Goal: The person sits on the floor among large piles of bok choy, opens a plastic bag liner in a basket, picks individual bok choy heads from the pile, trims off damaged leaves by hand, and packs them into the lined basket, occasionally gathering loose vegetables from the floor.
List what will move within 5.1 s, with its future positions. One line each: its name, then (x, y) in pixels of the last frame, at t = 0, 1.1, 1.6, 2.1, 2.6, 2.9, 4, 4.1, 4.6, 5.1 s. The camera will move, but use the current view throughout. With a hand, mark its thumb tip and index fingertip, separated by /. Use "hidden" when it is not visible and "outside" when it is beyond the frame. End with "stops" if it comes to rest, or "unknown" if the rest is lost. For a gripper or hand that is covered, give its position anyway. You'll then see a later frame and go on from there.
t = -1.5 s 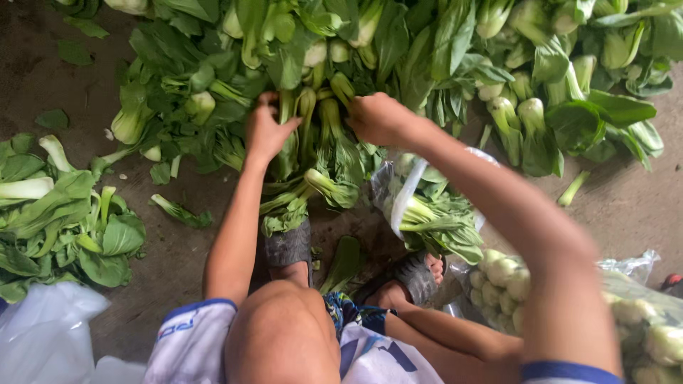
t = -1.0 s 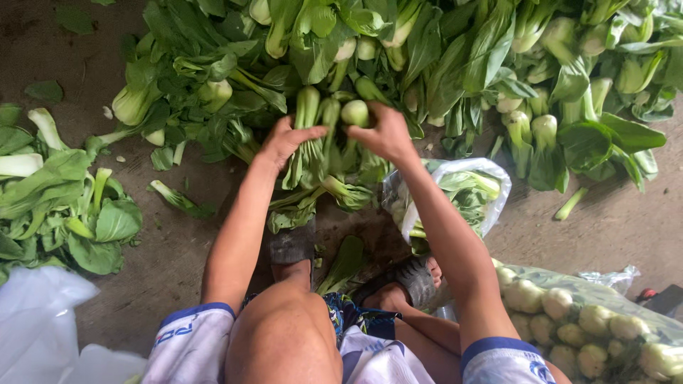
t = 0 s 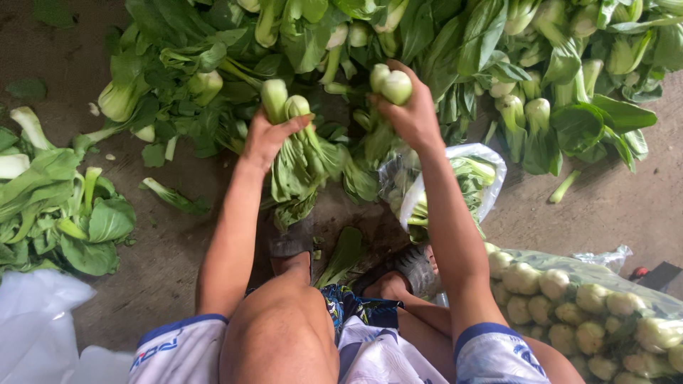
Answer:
open plastic bag with rolled rim: (448, 192) (448, 192) (448, 192) (448, 192) (448, 192) (448, 192) (448, 192) (448, 192) (454, 207) (467, 209)
bunch of bok choy: (336, 128) (311, 170) (311, 161) (306, 173) (312, 161) (297, 161) (486, 185) (502, 191) (456, 195) (454, 192)
left hand: (308, 120)/(301, 104) (306, 180)/(300, 138) (298, 171)/(291, 145) (315, 200)/(283, 146) (315, 189)/(301, 153) (303, 190)/(294, 164) (406, 177)/(414, 155) (433, 157)/(429, 152) (441, 154)/(440, 161) (445, 155)/(440, 152)
right hand: (367, 97)/(384, 58) (319, 178)/(324, 140) (308, 168)/(325, 131) (303, 200)/(306, 146) (300, 200)/(329, 106) (309, 188)/(320, 121) (480, 242)/(487, 152) (502, 243)/(521, 156) (427, 212)/(464, 169) (429, 196)/(443, 159)

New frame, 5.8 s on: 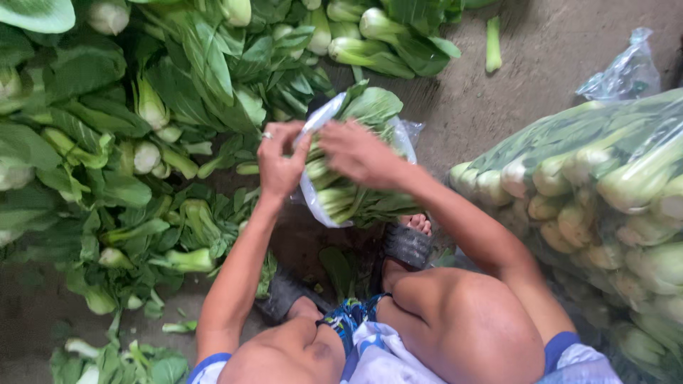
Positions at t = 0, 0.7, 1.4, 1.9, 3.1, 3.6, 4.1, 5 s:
open plastic bag with rolled rim: (357, 160) (319, 190) (320, 191) (316, 185) (305, 181) stops
bunch of bok choy: (357, 133) (297, 160) stops
bunch of bok choy: hidden hidden hidden hidden hidden (300, 252) (324, 248) (339, 229)
left hand: (307, 138)/(301, 127) (281, 177)/(276, 159) (275, 171)/(268, 162) (346, 250)/(342, 202) (264, 239)/(236, 223) (270, 271)/(253, 233) (216, 212)/(184, 216) (227, 256)/(209, 228)
right hand: (334, 157)/(326, 133) (339, 136)/(331, 129) (335, 138)/(332, 128) (370, 189)/(371, 180) (382, 148)/(385, 141) (289, 268)/(279, 238) (313, 266)/(299, 239) (336, 235)/(316, 209)

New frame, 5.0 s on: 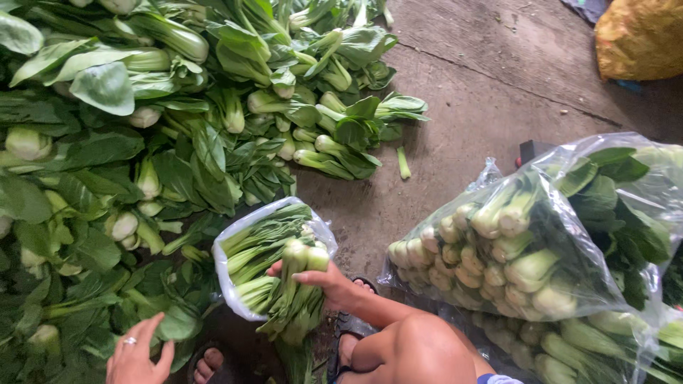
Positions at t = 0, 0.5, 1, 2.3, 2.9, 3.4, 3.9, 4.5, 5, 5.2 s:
bunch of bok choy: (301, 277) (303, 284) (299, 288) (275, 300) (289, 284) (269, 279) (273, 279) (269, 276) (274, 284) (276, 289)
left hand: (177, 337)/(165, 304) (165, 336)/(138, 296) (154, 331)/(125, 298) (235, 322)/(225, 277) (113, 317)/(102, 322) (47, 337)/(22, 346) (81, 314)/(45, 326) (252, 314)/(233, 261) (301, 331)/(247, 261) (299, 323)/(248, 262)
right hand: (299, 279)/(281, 263) (306, 281)/(285, 247) (295, 297)/(282, 243) (278, 332)/(260, 266) (293, 309)/(276, 263) (287, 283)/(270, 243) (293, 287)/(272, 243) (279, 316)/(275, 238) (279, 325)/(277, 249) (305, 313)/(275, 253)

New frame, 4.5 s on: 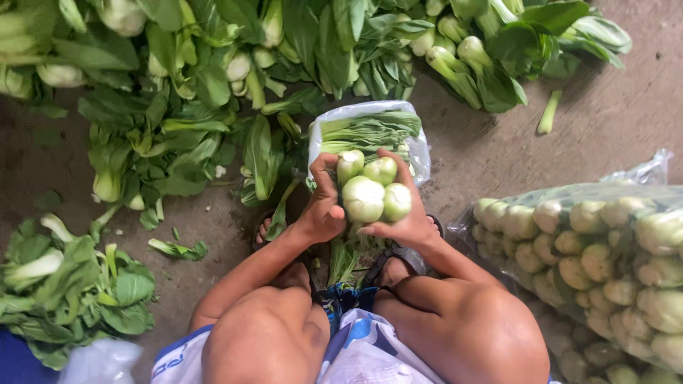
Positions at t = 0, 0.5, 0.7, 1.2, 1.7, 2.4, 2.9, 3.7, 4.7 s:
open plastic bag with rolled rim: (368, 144) (368, 144) (368, 144) (355, 159) (360, 173) (374, 182) stops
bunch of bok choy: (372, 190) (365, 199) (364, 205) (376, 179) (364, 174) (370, 186) (371, 199) stops
bunch of bok choy: hidden hidden hidden hidden hidden (483, 80) (483, 80) (480, 41) (517, 58)
left hand: (339, 218)/(332, 154) (372, 250)/(347, 160) (372, 242)/(348, 162) (367, 206)/(369, 147) (373, 197)/(389, 154) (379, 225)/(407, 172) (428, 103)/(405, 63) (374, 86)/(359, 69) (390, 101)/(392, 64)
right hand: (362, 231)/(385, 149) (360, 240)/(381, 161) (395, 243)/(381, 165) (411, 176)/(416, 170) (418, 180)/(426, 196) (436, 146)/(430, 132) (412, 104)/(426, 71) (454, 44)/(490, 17) (493, 60)/(534, 40)

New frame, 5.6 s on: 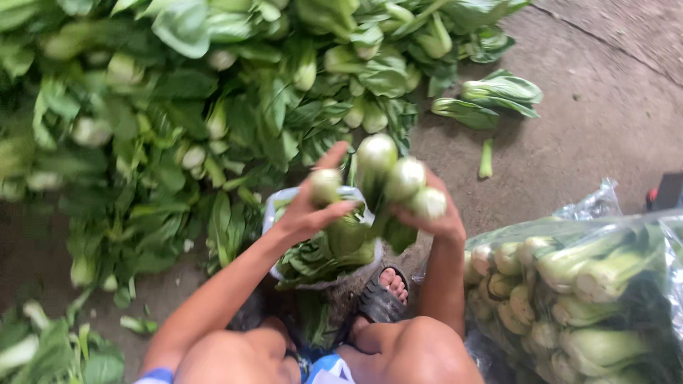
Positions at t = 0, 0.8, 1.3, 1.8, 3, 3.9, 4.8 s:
bunch of bok choy: (390, 187) (355, 217) (387, 204) (357, 187) (334, 202) (321, 211) (315, 211)
left hand: (351, 207)/(341, 149) (356, 251)/(334, 179) (391, 259)/(366, 161) (345, 229)/(351, 146) (355, 231)/(332, 198) (354, 233)/(356, 186) (355, 233)/(361, 189)
right hand: (394, 216)/(397, 170) (374, 257)/(382, 180) (427, 240)/(397, 167) (411, 214)/(383, 180) (359, 188)/(373, 194) (374, 248)/(372, 226) (371, 253)/(370, 230)

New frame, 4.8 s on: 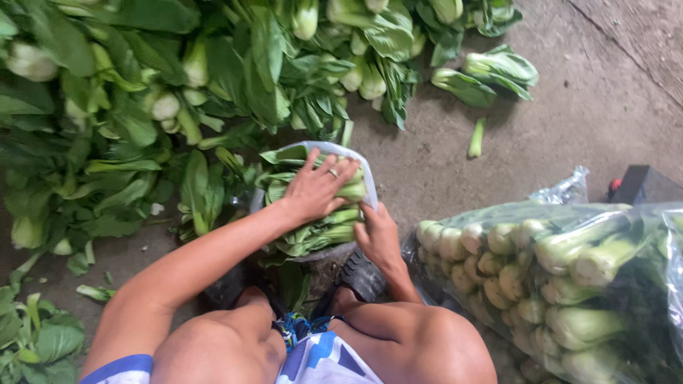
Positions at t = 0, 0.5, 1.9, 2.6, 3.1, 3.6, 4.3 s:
open plastic bag with rolled rim: (317, 201) (312, 196) (295, 179) (294, 177) (295, 176) (292, 176) (272, 192)
bunch of bok choy: (320, 178) (297, 169) stops
left hand: (344, 203)/(355, 158) (292, 132)/(281, 136) (221, 205)/(211, 196) (255, 225)/(255, 226) (267, 232)/(262, 222) (244, 227)/(236, 217) (224, 152)/(227, 142)
right hand: (360, 224)/(360, 201) (369, 167)/(366, 157) (363, 187)/(370, 174) (351, 194)/(358, 189) (348, 192)/(353, 186) (350, 195)/(358, 195) (318, 154)/(329, 134)

